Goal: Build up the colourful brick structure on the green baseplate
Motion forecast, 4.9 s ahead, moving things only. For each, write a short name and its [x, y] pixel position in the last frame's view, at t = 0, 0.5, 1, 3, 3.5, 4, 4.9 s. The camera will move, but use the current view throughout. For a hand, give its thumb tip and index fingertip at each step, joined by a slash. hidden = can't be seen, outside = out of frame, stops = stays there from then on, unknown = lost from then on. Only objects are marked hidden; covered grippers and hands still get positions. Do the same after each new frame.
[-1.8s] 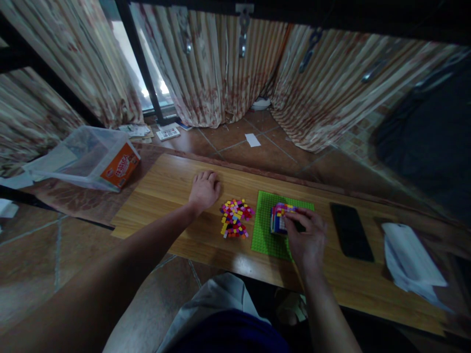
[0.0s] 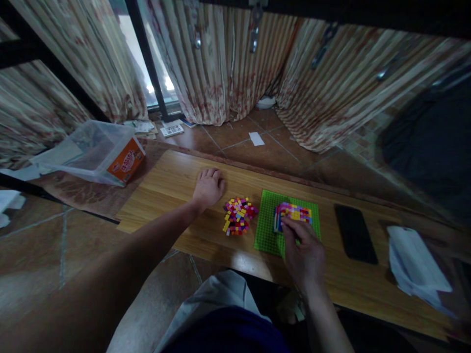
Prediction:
right hand: [287, 226]/[280, 221] [289, 216]/[284, 212] [288, 215]/[282, 215] unknown

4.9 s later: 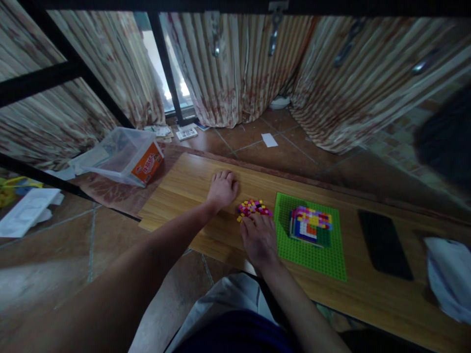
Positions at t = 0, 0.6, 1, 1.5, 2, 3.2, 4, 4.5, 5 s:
long yellow brick: [240, 219] [291, 234] [344, 241] [326, 227] [324, 226] [326, 228] [326, 228] [326, 228] hidden
small orange brick: hidden hidden hidden hidden hidden hidden [262, 232] [309, 236] [318, 225]
right hand: [243, 223]/[241, 220] [301, 239]/[295, 234] [349, 246]/[349, 242] [332, 232]/[331, 228] [332, 230]/[334, 225] [290, 239]/[285, 234] [265, 235]/[261, 230] [312, 239]/[309, 235] [323, 230]/[316, 226]

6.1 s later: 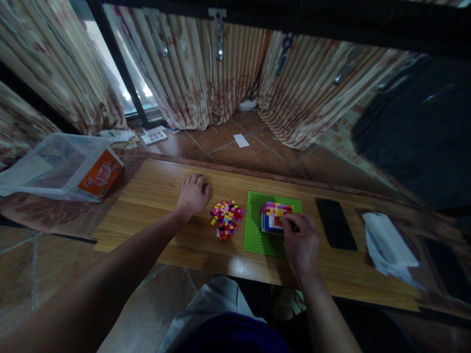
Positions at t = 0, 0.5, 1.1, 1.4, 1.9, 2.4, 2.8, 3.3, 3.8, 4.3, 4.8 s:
small red brick: hidden hidden [235, 229] [234, 231] [280, 218] [280, 216] [286, 215] hidden hidden hidden hidden
right hand: [284, 218]/[282, 219] [300, 227]/[295, 224] [238, 230]/[233, 228] [237, 230]/[232, 232] [285, 221]/[282, 219] [283, 219]/[279, 218] [289, 219]/[289, 214] [286, 217]/[294, 207] [286, 216]/[290, 206] [265, 227]/[260, 220] [238, 229]/[232, 224]

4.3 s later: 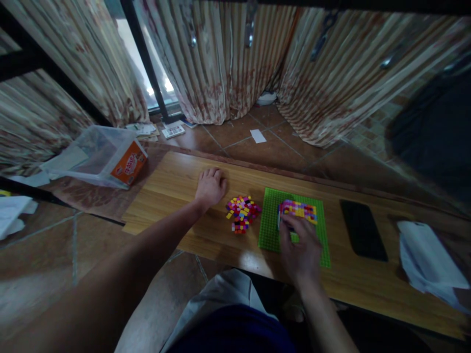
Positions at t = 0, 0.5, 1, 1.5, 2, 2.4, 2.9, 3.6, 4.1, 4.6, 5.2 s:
small magenta brick: hidden [250, 221] [260, 228] [294, 216] [294, 214] [294, 215] [297, 215] [297, 214] hidden hidden hidden
right hand: [284, 225]/[279, 217] [253, 224]/[248, 219] [263, 231]/[257, 229] [299, 219]/[295, 218] [298, 218]/[295, 216] [298, 219]/[294, 216] [299, 219]/[295, 217] [300, 215]/[295, 217] [265, 245]/[260, 240] [252, 231]/[247, 227] [253, 234]/[248, 230]

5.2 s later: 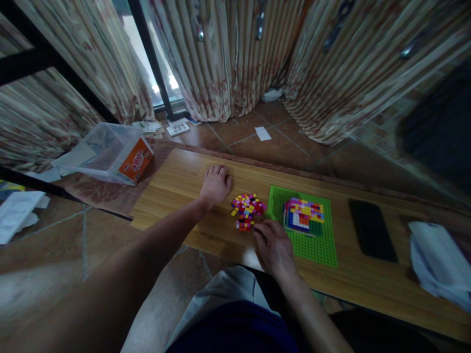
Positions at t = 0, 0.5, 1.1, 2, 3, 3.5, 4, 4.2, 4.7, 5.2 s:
small purple brick: [253, 227] [261, 228] [320, 223] [318, 222] [317, 223] hidden hidden hidden hidden hidden
small yellow brick: hidden hidden hidden hidden hidden hidden [252, 222] [251, 222] [287, 233] [325, 227]
right hand: [258, 232]/[253, 228] [266, 232]/[258, 228] [324, 225]/[323, 224] [323, 221]/[321, 224] [322, 222]/[319, 225] [307, 237]/[302, 234] [255, 225]/[251, 221] [255, 224]/[251, 223] [289, 236]/[289, 235] [328, 231]/[325, 229]

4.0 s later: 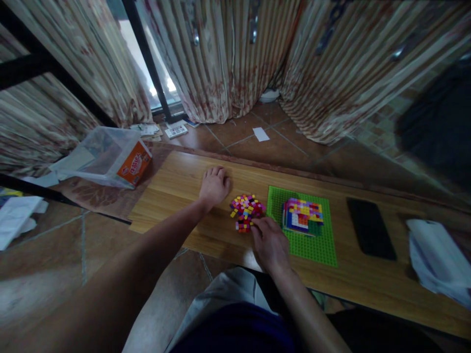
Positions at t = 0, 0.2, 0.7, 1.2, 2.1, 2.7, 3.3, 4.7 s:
small yellow brick: [251, 223] [250, 223] [286, 233] [323, 226] [320, 224] hidden hidden hidden
small light pink brick: hidden hidden hidden hidden hidden hidden [245, 229] [259, 224]
right hand: [254, 226]/[250, 222] [254, 225]/[250, 224] [288, 236]/[288, 235] [327, 230]/[324, 228] [322, 225]/[334, 215] [317, 233]/[318, 228] [248, 232]/[244, 230] [264, 226]/[258, 224]

